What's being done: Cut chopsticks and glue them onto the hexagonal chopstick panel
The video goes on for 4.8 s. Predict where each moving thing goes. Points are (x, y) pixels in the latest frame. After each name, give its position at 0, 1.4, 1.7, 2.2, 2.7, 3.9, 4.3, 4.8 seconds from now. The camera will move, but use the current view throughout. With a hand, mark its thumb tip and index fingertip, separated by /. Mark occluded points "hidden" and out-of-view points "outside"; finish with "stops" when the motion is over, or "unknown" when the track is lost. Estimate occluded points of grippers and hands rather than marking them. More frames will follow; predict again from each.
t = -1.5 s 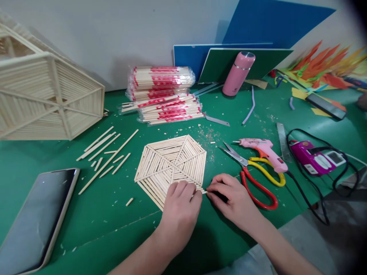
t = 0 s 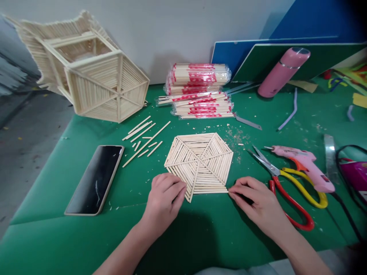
scissors with red and yellow handles: (276, 173) (276, 173) (276, 173) (274, 172) (265, 190) (232, 202) (239, 213) (241, 219)
long wooden chopstick piece: (208, 192) (217, 204) (209, 199) (185, 176) (198, 179) (199, 189) (210, 200) (213, 206)
left hand: (183, 189)/(187, 188) (231, 215)/(236, 208) (217, 203)/(223, 198) (191, 181)/(195, 175) (205, 180)/(207, 179) (212, 191)/(222, 195) (218, 201)/(229, 211) (219, 211)/(232, 221)
right hand: (234, 194)/(229, 194) (248, 211)/(242, 212) (276, 200)/(269, 191) (302, 193)/(299, 185) (279, 231)/(275, 196) (242, 241)/(240, 196) (240, 245)/(235, 200) (246, 251)/(238, 208)

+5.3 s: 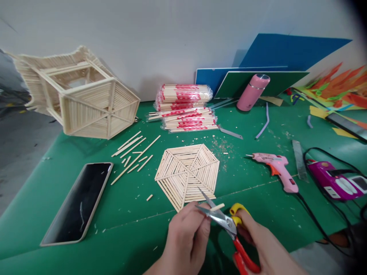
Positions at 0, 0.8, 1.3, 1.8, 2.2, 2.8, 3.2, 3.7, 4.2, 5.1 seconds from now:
scissors with red and yellow handles: (231, 226) (234, 239) (239, 244) (238, 239) (238, 235) (235, 234) (234, 232) (232, 228) (235, 235) (234, 235)
long wooden chopstick piece: (202, 215) (203, 233) (206, 237) (206, 232) (206, 228) (206, 226) (204, 229) (203, 223) (205, 227) (204, 225)
left hand: (207, 222)/(217, 228) (209, 240)/(218, 236) (213, 239)/(224, 241) (210, 239)/(218, 227) (212, 232)/(225, 227) (207, 234)/(219, 229) (214, 233)/(220, 246) (212, 224)/(227, 231) (209, 234)/(222, 231) (213, 233)/(225, 236)
right hand: (237, 261)/(227, 216) (245, 274)/(230, 232) outside/(232, 235) unknown

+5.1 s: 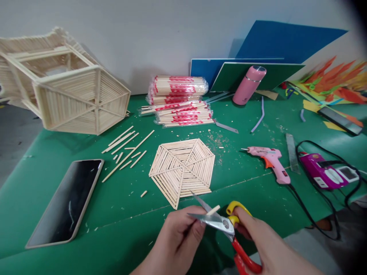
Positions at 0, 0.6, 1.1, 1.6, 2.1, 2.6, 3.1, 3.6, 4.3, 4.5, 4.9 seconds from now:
long wooden chopstick piece: (198, 220) (199, 227) (199, 222) (198, 224) (199, 225) (198, 221) (199, 218) (202, 225) (201, 231) (202, 229) (202, 221)
left hand: (208, 227)/(219, 230) (203, 232)/(209, 227) (201, 228)/(205, 218) (204, 229)/(206, 222) (207, 228)/(206, 240) (210, 219)/(206, 242) (208, 216)/(214, 226) (203, 230)/(208, 217) (211, 224)/(208, 253) (211, 227)/(212, 253) (203, 231)/(208, 216)
right hand: (240, 267)/(227, 213) (240, 271)/(224, 225) (229, 233)/(223, 218) (228, 241)/(222, 214) (232, 235)/(226, 219) (245, 260)/(227, 203) (234, 255)/(226, 215) (239, 269)/(224, 223) (241, 263)/(231, 225) (241, 262)/(228, 226) (235, 257)/(228, 211)

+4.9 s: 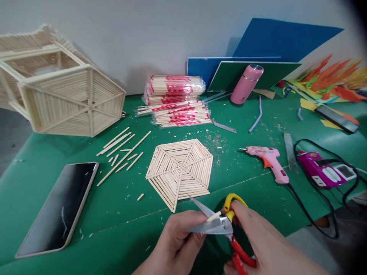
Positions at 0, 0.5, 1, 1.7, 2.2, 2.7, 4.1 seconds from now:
scissors with red and yellow handles: (227, 226) (228, 228) (224, 220) (225, 225) (226, 224) (231, 239) (229, 228)
long wooden chopstick piece: (200, 226) (201, 229) (195, 222) (195, 226) (196, 226) (201, 240) (199, 231)
left hand: (201, 236)/(205, 221) (207, 239)/(206, 227) (203, 227)/(205, 218) (208, 223)/(211, 248) (210, 225)/(212, 244) (214, 243)/(222, 243) (212, 230)/(216, 248)
right hand: (235, 261)/(227, 213) (238, 262)/(225, 207) (229, 256)/(224, 207) (239, 267)/(227, 215) (234, 256)/(226, 221) outside/(224, 224) (237, 264)/(232, 228)

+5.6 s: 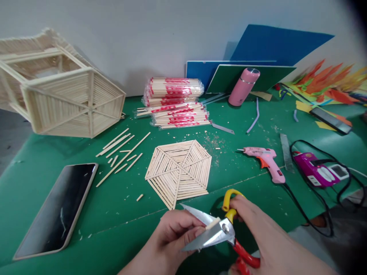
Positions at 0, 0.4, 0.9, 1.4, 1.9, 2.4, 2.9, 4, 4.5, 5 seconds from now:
scissors with red and yellow handles: (227, 230) (224, 231) (217, 238) (246, 202) (247, 178) stops
long wooden chopstick piece: (198, 233) (191, 242) (185, 250) (175, 230) (168, 217) (185, 250) (145, 252) (138, 218) stops
short chopstick offcut: hidden hidden hidden hidden hidden hidden (234, 246) (210, 190) stops
left hand: (202, 231)/(206, 237) (200, 240)/(201, 241) (189, 247)/(191, 253) unknown
right hand: (237, 260)/(225, 212) (243, 257)/(224, 204) (240, 263)/(219, 207) (244, 232)/(244, 189) (261, 196)/(267, 185) (208, 247)/(219, 264) (230, 230)/(233, 254) (217, 194)/(213, 194) stops

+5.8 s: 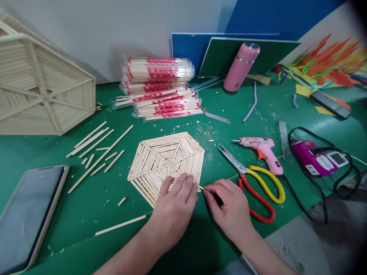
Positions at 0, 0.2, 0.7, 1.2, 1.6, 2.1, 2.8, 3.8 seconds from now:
tiny chopstick stub: (212, 141) (212, 141) (212, 141) (212, 141) (212, 141) (212, 141) (209, 142) (214, 151)
left hand: (195, 196)/(198, 186) (196, 196)/(198, 186) (191, 199)/(199, 186) (186, 199)/(193, 188) (190, 201)/(197, 191) (173, 204)/(183, 194) (189, 204)/(195, 193) (249, 233)/(242, 199)
right hand: (209, 192)/(205, 194) (208, 191)/(204, 193) (220, 192)/(212, 183) (208, 193)/(208, 198) (207, 191)/(209, 197) (219, 158)/(214, 153) (212, 143)/(212, 144) (220, 153)/(213, 151)

